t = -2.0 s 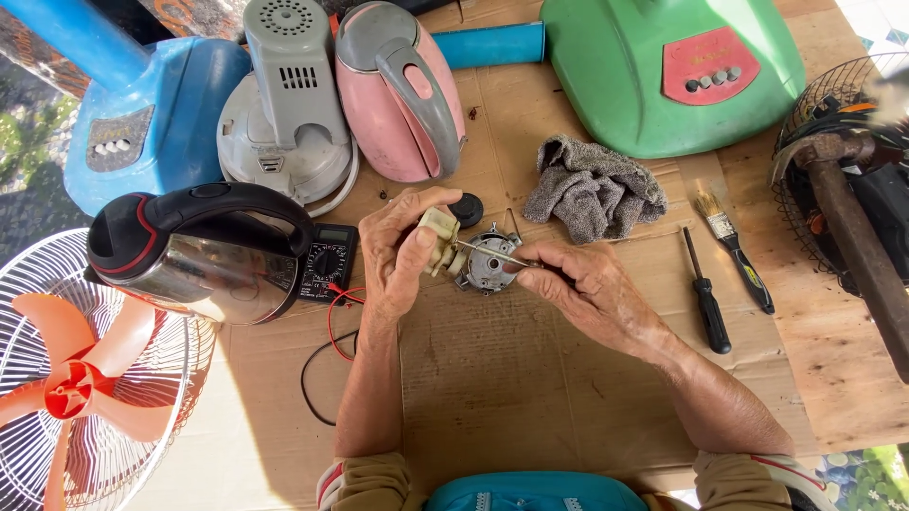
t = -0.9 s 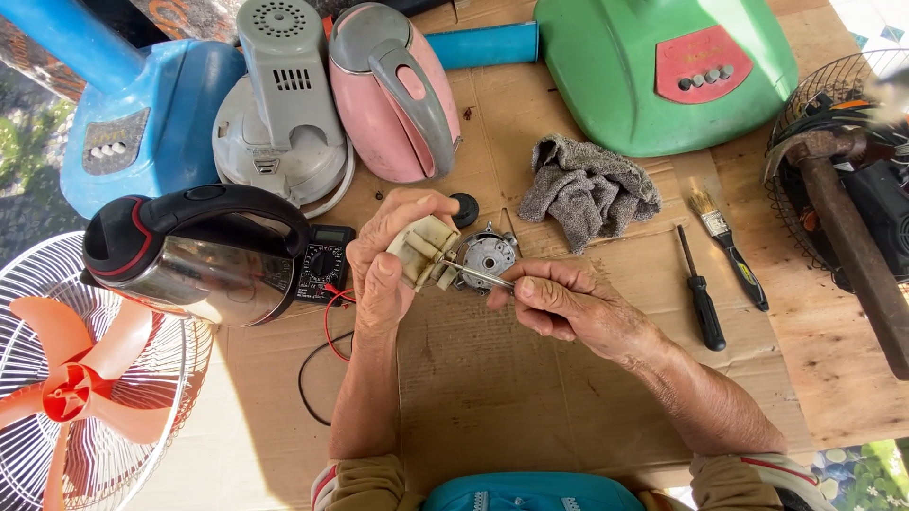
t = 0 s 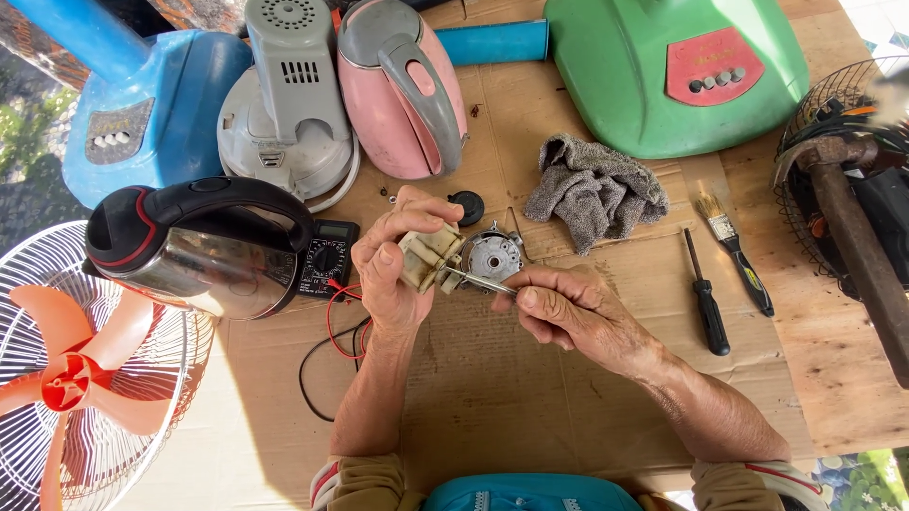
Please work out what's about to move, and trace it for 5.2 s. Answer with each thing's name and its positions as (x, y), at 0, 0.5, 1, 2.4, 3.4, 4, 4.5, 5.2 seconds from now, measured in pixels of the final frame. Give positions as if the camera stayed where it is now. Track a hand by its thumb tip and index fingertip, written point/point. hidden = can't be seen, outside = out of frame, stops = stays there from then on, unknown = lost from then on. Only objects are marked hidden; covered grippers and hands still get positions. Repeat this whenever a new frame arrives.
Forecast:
cream plastic fan gearbox: (430, 257) (436, 260) (430, 246) (446, 253) (457, 254) (463, 255) (461, 247) (447, 216)
screwdriver with dark handle and shiny shaft: (514, 292) (518, 285) (508, 270) (529, 316) (528, 303) (532, 302) (536, 283) (523, 227)
left hand: (387, 247)/(444, 229) (416, 250)/(453, 224) (406, 212)/(443, 218) (411, 224)/(465, 218) (435, 227)/(474, 216) (450, 245)/(478, 225) (481, 233)/(485, 216) (424, 183)/(459, 181)
right hand: (526, 291)/(506, 310) (529, 285)/(510, 304) (524, 273)/(502, 248) (541, 305)/(518, 322) (537, 304)/(515, 320) (542, 299)/(521, 316) (545, 289)/(533, 306) (531, 225)/(531, 214)

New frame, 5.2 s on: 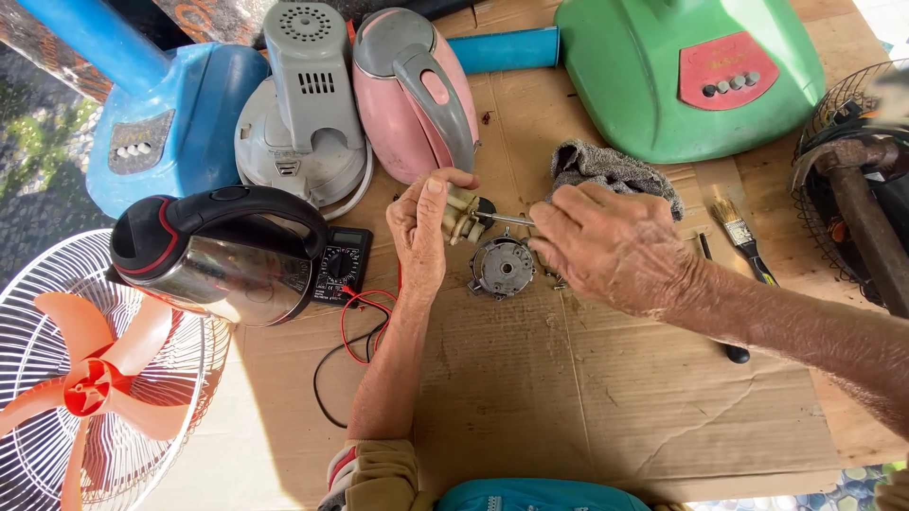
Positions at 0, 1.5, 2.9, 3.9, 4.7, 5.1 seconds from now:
cream plastic fan gearbox: (459, 214) (481, 217) (475, 216) (478, 220) (470, 216) (470, 220)
screwdriver with dark handle and shiny shaft: (534, 224) (555, 258) (556, 244) (555, 232) (552, 239) (547, 250)
left hand: (437, 182)/(470, 181) (458, 179)/(501, 187) (444, 181)/(490, 179) (444, 187)/(487, 184) (436, 184)/(480, 178) (445, 200)/(483, 185)
right hand: (542, 222)/(542, 212) (570, 255)/(543, 254) (558, 252)/(556, 245) (584, 226)/(562, 212) (555, 255)/(555, 228) (549, 261)/(544, 257)

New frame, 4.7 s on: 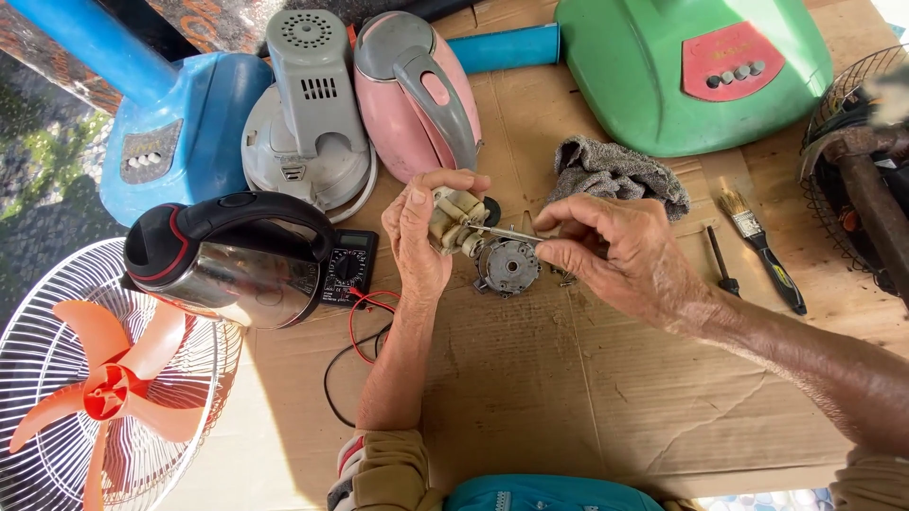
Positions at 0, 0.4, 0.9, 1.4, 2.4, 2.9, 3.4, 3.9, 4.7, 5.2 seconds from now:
screwdriver with dark handle and shiny shaft: (541, 241) (538, 252) (535, 241) (517, 227) (538, 250) (542, 247) (547, 242) (540, 232) (542, 244) (546, 275)
left hand: (421, 191)/(467, 182) (429, 207)/(468, 190) (423, 199)/(467, 187) (419, 178)/(467, 183) (409, 189)/(463, 184) (414, 188)/(462, 183) (437, 206)/(473, 187) (436, 192)/(472, 185) (411, 191)/(463, 184) (440, 218)/(479, 197)
right hand: (545, 257)/(543, 230) (539, 263)/(535, 259) (568, 238)/(551, 230) (531, 239)/(539, 235) (537, 268)/(528, 253) (542, 263)/(531, 249) (547, 247)/(539, 257) (566, 215)/(570, 217) (537, 255)/(539, 236) (552, 261)/(543, 302)

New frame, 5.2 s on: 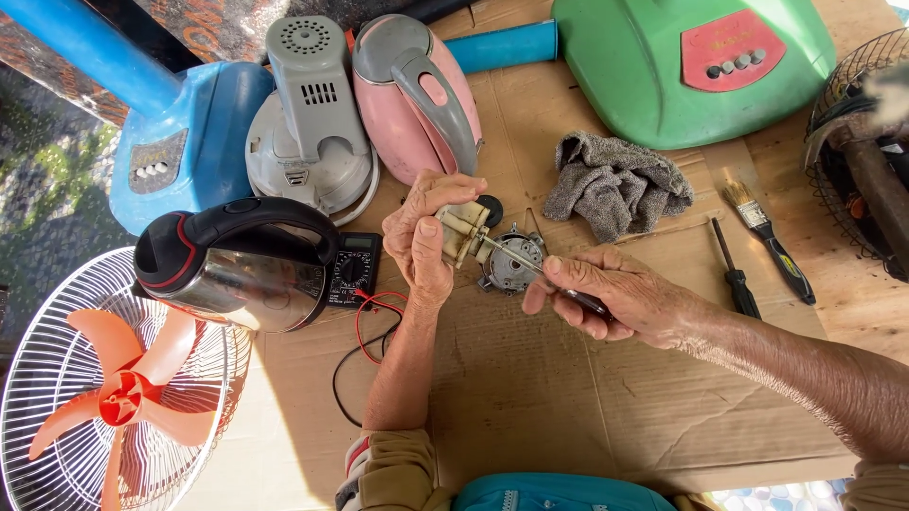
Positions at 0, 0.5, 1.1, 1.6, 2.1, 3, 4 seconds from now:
screwdriver with dark handle and shiny shaft: (545, 274) (539, 254) (532, 234) (528, 222) (539, 256) (546, 218) (528, 233)
left hand: (436, 220)/(475, 197) (418, 203)/(461, 192) (422, 191)/(469, 192) (424, 185)/(476, 186) (414, 207)/(466, 189) (420, 198)/(469, 184) (410, 209)/(461, 203)
right hand: (551, 261)/(543, 302) (540, 258)/(547, 287) (553, 215)/(562, 213) (553, 199)/(555, 204) (545, 262)/(554, 294) (557, 200)/(565, 208) (534, 232)/(531, 224)

